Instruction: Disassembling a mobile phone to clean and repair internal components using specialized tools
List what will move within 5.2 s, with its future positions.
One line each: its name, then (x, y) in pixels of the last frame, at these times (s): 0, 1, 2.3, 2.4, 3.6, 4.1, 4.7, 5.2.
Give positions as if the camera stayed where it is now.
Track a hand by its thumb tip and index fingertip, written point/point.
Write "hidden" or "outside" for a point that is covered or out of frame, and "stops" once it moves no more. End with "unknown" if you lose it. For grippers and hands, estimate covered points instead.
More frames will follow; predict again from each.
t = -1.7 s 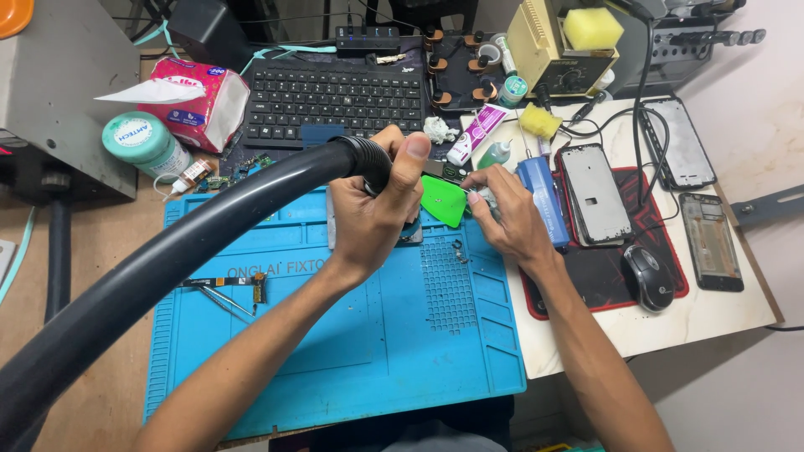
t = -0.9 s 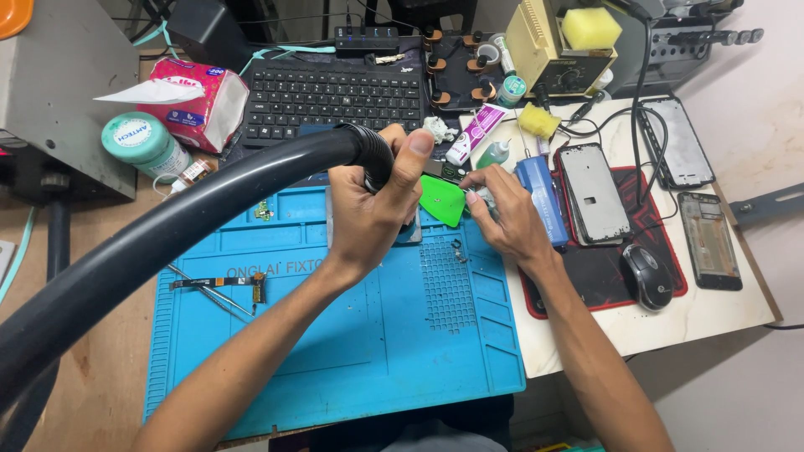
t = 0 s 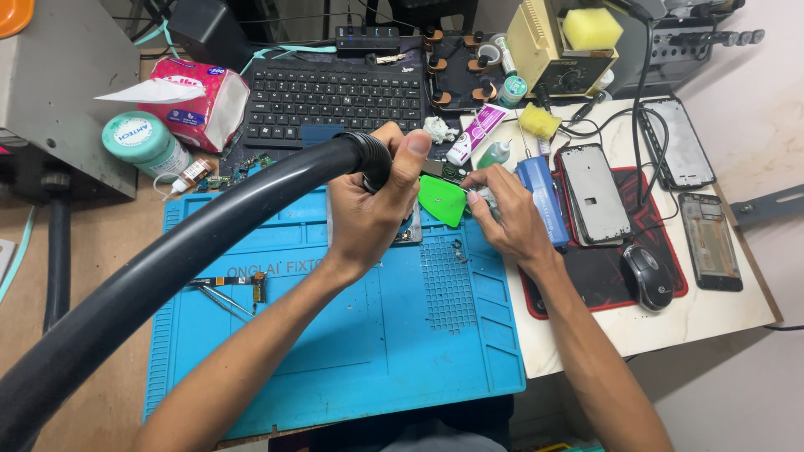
black hot air gun with hose: (374, 169) (368, 192) outside outside outside outside outside hidden
crumpled white cleaning tissue: (485, 197) (505, 199) hidden hidden hidden hidden outside hidden
left hand: (422, 141)/(415, 189) (423, 151)/(419, 200) outside outside outside outside outside (227, 155)/(274, 198)
right hand: (470, 191)/(462, 186) (487, 184)/(481, 191) outside outside (126, 313)/(88, 327) (178, 286)/(153, 304) (265, 253)/(226, 258) (479, 153)/(519, 119)

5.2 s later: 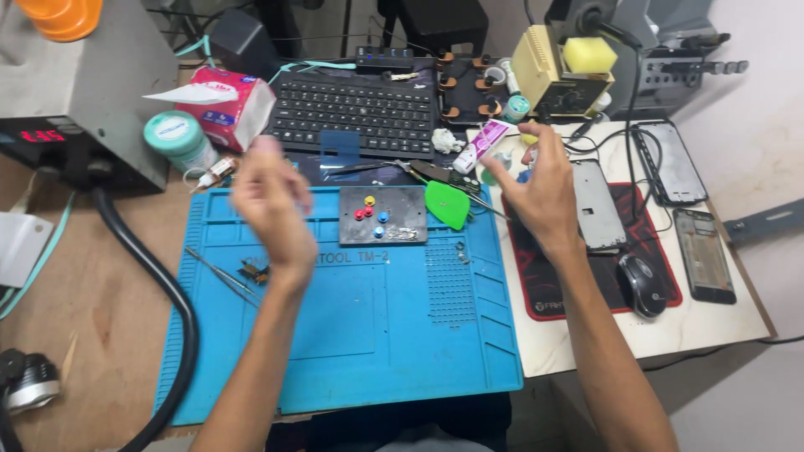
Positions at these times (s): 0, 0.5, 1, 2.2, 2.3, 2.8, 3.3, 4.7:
crumpled white cleaning tissue: hidden hidden hidden (682, 296) (684, 296) (690, 298) (692, 300) (439, 190)
small bottle of green liquid: (495, 169) (480, 161) (436, 199) (509, 237) (510, 236) (508, 233) (497, 228) (395, 191)
left hand: (259, 144)/(297, 185) (435, 191)/(437, 173) (456, 213)/(449, 189) (530, 255)/(524, 233) (530, 254)/(524, 232) (530, 250)/(522, 231) (520, 245)/(512, 222) (406, 201)/(398, 176)
right hand: (482, 158)/(519, 129) (465, 168)/(488, 150) (524, 203)/(513, 193) (625, 286)/(644, 262) (628, 284)/(646, 262) (633, 281)/(654, 262) (631, 284)/(669, 258) (438, 191)/(438, 172)

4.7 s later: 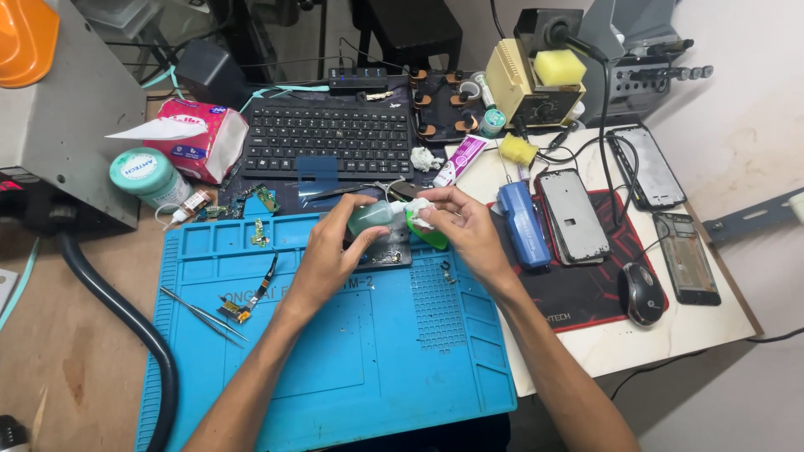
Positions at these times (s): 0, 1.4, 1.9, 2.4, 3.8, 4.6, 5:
crumpled white cleaning tissue: (420, 212) (414, 220) (497, 211) (525, 235) (397, 252) (402, 253) (406, 258)
small bottle of green liquid: (374, 217) (368, 217) (435, 210) (490, 182) stops
left hand: (386, 227)/(377, 202) (378, 226)/(371, 203) (442, 229)/(435, 200) (485, 196)/(485, 173) (375, 271)/(374, 263) stops
right hand: (418, 214)/(417, 193) (410, 221)/(408, 201) (499, 206)/(498, 190) (524, 231)/(524, 216) (408, 265)/(394, 258) (410, 264)/(397, 262) (419, 264)/(409, 262)

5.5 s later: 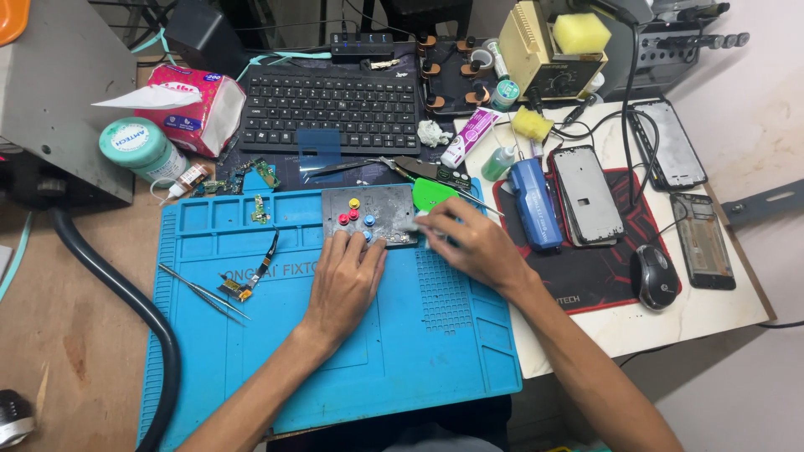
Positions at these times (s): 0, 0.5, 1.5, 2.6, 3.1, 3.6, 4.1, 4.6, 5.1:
crumpled white cleaning tissue: (412, 223) (414, 234) (401, 241) (405, 238) (401, 231) (398, 224) (388, 232) (400, 237) (402, 242)
small phone circuit board: (396, 237) (396, 237) (390, 244) (385, 241) (385, 230) (378, 227) (374, 222) (384, 226) (384, 232)
left hand: (382, 250)/(381, 243) (381, 251)/(381, 243) (381, 246)/(379, 246) (386, 245)/(383, 248) (378, 236)/(380, 239) (372, 235)/(373, 233) (367, 230)/(368, 230) (372, 239)/(376, 237) (379, 239)/(374, 237)
right hand: (427, 231)/(421, 225) (420, 243)/(417, 242) (403, 252)/(398, 239) (399, 246)/(398, 227) (411, 223)/(397, 214) (417, 222)/(406, 202) (405, 240)/(397, 227) (403, 237)/(398, 233) (401, 242)/(398, 240)

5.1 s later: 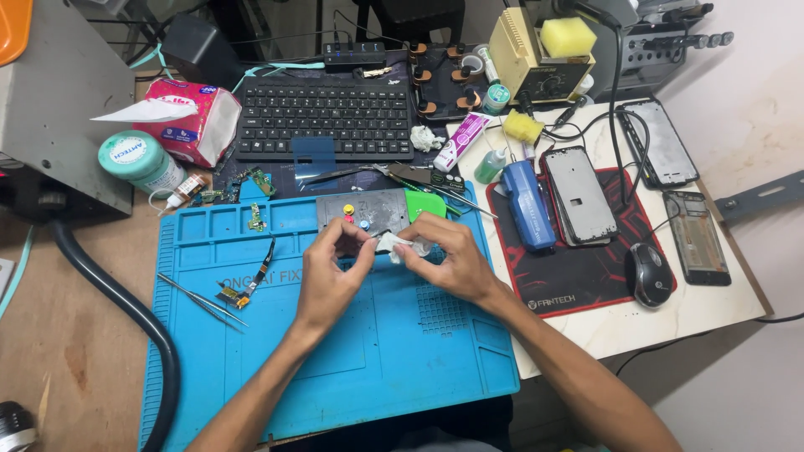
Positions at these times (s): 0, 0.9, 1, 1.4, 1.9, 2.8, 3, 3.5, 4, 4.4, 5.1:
crumpled white cleaning tissue: (397, 246) (405, 246) (406, 245) (413, 243) (409, 251) (427, 241) (425, 232) (411, 252) (414, 256) (417, 248) (425, 246)
right hand: (396, 246)/(394, 243) (392, 247)/(388, 240) (393, 244)/(390, 238) (396, 244)/(390, 233) (399, 247)/(395, 239) (401, 239)/(402, 235) (405, 230)/(402, 226) (395, 249)/(393, 241) (398, 248)/(398, 248) (396, 243)/(392, 237) (402, 240)/(399, 236)

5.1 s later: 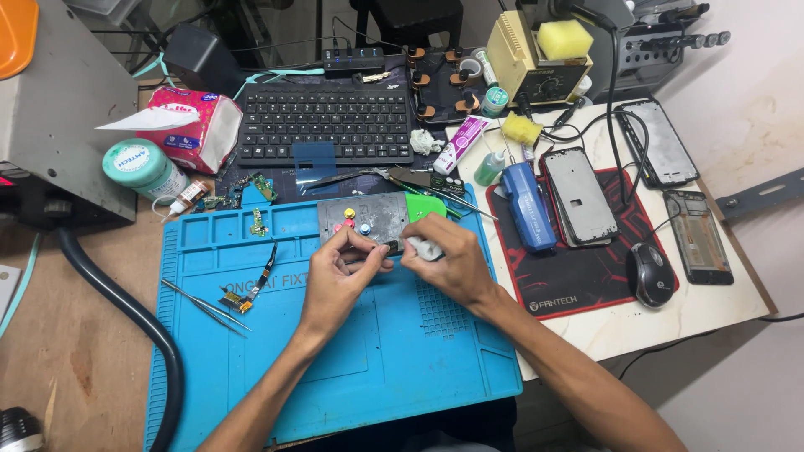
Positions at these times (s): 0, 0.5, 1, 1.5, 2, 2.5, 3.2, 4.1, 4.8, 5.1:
crumpled white cleaning tissue: (425, 249) (399, 244) (416, 241) (417, 239) (408, 223) (407, 245) (402, 242) (380, 248) (370, 246) (374, 231)
small phone circuit board: (392, 247) (382, 242) (391, 243) (389, 244) (383, 237) (391, 243) (376, 239) (367, 244) hidden hidden
left hand: (385, 251)/(378, 252) (375, 240)/(370, 240) (385, 247)/(382, 245) (383, 243)/(381, 244) (371, 244)/(376, 241) (379, 251)/(390, 247) (370, 243)/(366, 236) (373, 253)/(370, 237) (367, 249)/(366, 232) (367, 228)/(367, 212)
right hand: (402, 242)/(398, 239) (404, 228)/(385, 227) (391, 246)/(387, 237) (391, 244)/(391, 238) (413, 210)/(404, 210) (395, 240)/(393, 239) (394, 239)/(391, 234) (392, 256)/(382, 255) (395, 259)/(371, 259) (387, 233)/(370, 236)

